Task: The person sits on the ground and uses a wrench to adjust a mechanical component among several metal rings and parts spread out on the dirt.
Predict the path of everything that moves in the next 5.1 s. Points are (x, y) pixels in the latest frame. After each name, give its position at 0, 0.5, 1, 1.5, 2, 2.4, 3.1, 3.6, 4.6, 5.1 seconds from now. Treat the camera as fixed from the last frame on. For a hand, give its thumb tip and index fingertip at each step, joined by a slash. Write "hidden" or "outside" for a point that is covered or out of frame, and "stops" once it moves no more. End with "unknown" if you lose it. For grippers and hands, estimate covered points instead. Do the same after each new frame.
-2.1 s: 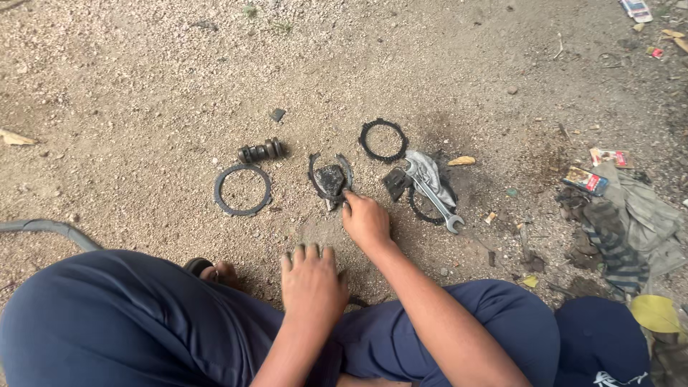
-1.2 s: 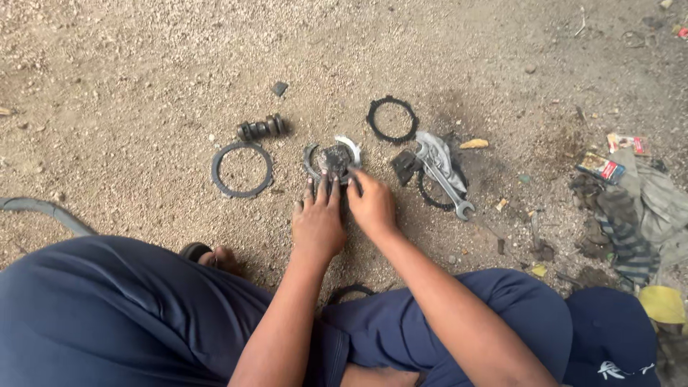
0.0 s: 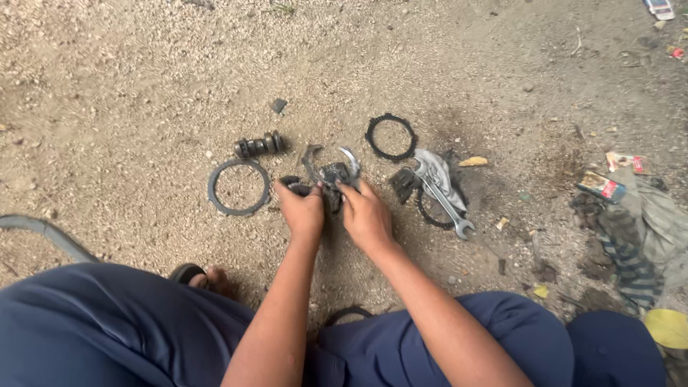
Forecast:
broken C-shaped metal ring: (331, 170) (333, 173) (329, 172) (339, 161) (337, 165) (325, 155) (342, 130) (340, 164) (342, 167) (345, 168)
small dark metal file: (344, 190) (357, 184) (357, 188) (354, 178) (401, 133) (352, 125) (382, 159) (368, 194) (361, 205) (360, 203)
left hand: (319, 182)/(298, 177) (331, 188)/(326, 187) (333, 187)/(327, 181) (338, 180)/(334, 173) (331, 182)/(329, 176) (325, 169)/(320, 163) (336, 152)/(334, 151) (339, 186)/(333, 183) (337, 185)/(336, 189) (340, 186)/(321, 167)
right hand: (348, 203)/(341, 189) (363, 190)/(355, 174) (360, 195)/(355, 179) (354, 186)/(354, 168) (389, 135)/(395, 129) (354, 128)/(354, 120) (380, 165)/(379, 149) (370, 205)/(367, 183) (364, 215)/(359, 192) (363, 214)/(361, 191)

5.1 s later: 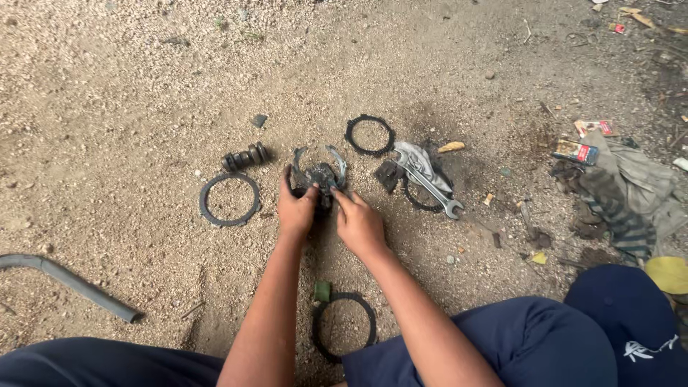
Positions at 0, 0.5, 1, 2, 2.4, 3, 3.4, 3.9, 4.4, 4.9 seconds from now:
left hand: (314, 187)/(295, 172) (316, 188)/(305, 182) (318, 191)/(308, 181) (316, 187)/(280, 180) (314, 190)/(303, 188) (317, 192)/(306, 191) (317, 191)/(307, 191) (314, 192)/(302, 194) stops
right hand: (341, 210)/(335, 189) (339, 210)/(334, 189) (335, 209)/(337, 190) (337, 203)/(338, 187) (332, 206)/(331, 190) (340, 195)/(336, 182) (341, 204)/(334, 192) (346, 200)/(340, 184) (347, 198)/(343, 183) (342, 212)/(333, 195)

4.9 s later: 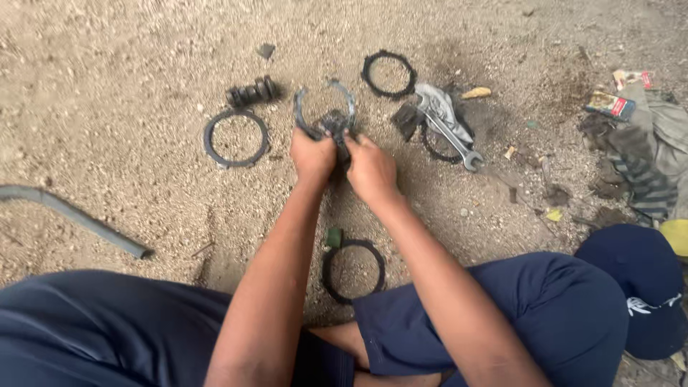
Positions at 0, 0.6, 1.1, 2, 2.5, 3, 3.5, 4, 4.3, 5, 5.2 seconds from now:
small dark metal file: (346, 145) (341, 148) (354, 134) (346, 143) (348, 143) (343, 145) (341, 146) (349, 140) (345, 144) (361, 137) (352, 149)
right hand: (357, 158)/(348, 140) (354, 154)/(346, 134) (359, 140)/(353, 133) (350, 150)/(344, 130) (356, 148)/(350, 128) (352, 154)/(347, 139) (354, 163)/(344, 140) (363, 158)/(355, 133) (362, 163)/(353, 135) (368, 148)/(359, 127) (365, 150)/(358, 136)

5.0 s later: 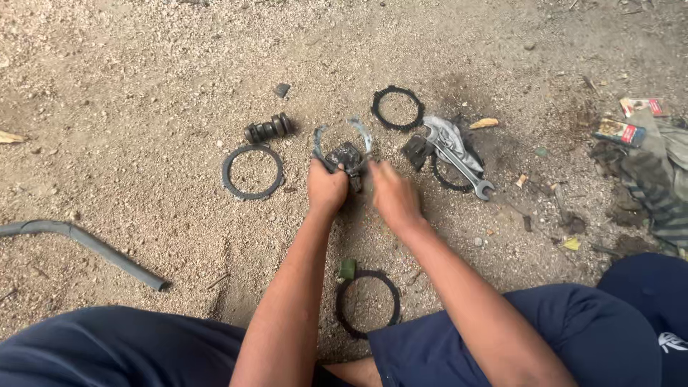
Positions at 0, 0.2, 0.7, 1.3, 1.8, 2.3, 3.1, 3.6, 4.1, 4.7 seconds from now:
small dark metal file: (371, 172) (363, 183) (360, 179) (359, 179) (363, 175) (361, 174) (356, 178) (355, 180) (355, 178) (356, 184)
right hand: (378, 182)/(369, 163) (375, 184)/(368, 171) (372, 191)/(359, 169) (365, 190)/(355, 182) (370, 192)/(362, 165) (367, 183)/(357, 163) (368, 181)/(356, 166) (364, 182)/(355, 169) (364, 184)/(353, 173) (362, 186)/(354, 178)

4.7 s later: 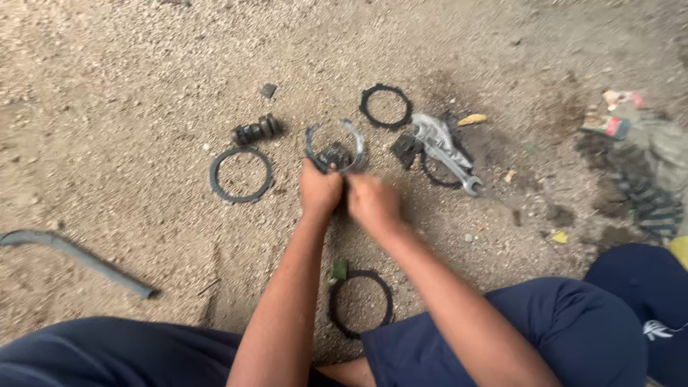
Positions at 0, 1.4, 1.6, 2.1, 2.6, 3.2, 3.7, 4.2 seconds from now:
small dark metal file: (348, 183) (351, 178) (357, 177) (365, 180) (355, 183) (331, 164) (322, 162) (385, 175)
left hand: (333, 164)/(321, 156) (334, 165)/(323, 165) (334, 165)/(322, 164) (332, 165)/(321, 163) (185, 126)/(179, 138) (82, 130)/(76, 133) (30, 146)/(32, 149) (43, 177)/(59, 183)
right hand: (354, 185)/(346, 177) (353, 181)/(346, 168) (354, 181)/(349, 169) (353, 181)/(348, 169) (351, 186)/(350, 172) (356, 178)/(352, 165) (353, 177)/(349, 164) (391, 189)/(400, 180)

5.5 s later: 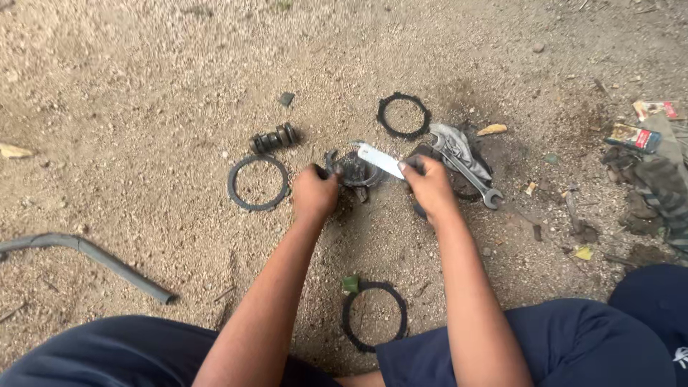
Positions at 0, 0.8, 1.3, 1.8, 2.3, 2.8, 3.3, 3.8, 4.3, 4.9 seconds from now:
broken C-shaped metal ring: (353, 168) (349, 168) (342, 154) (340, 154) (337, 155) (335, 160) (333, 156) (341, 153) (333, 156) (331, 156)
flat silver metal blade: (383, 161) (394, 167) (406, 164) (390, 176) (402, 154) (417, 145) (402, 155) (398, 157) (393, 164) (408, 147)
left hand: (336, 174)/(324, 179) (330, 176)/(319, 177) (341, 177)/(339, 178) (341, 176)/(334, 181) (342, 178)/(339, 182) (339, 180)/(340, 185) (334, 179)/(331, 179) stops
right hand: (400, 167)/(398, 168) (381, 173)/(383, 168) (390, 165)/(397, 154) (384, 171)/(396, 160) (386, 159)/(389, 151) (391, 156)/(400, 147) (396, 148)/(406, 142) (387, 157)/(397, 151) (388, 155)/(395, 150) (401, 145)/(399, 146)

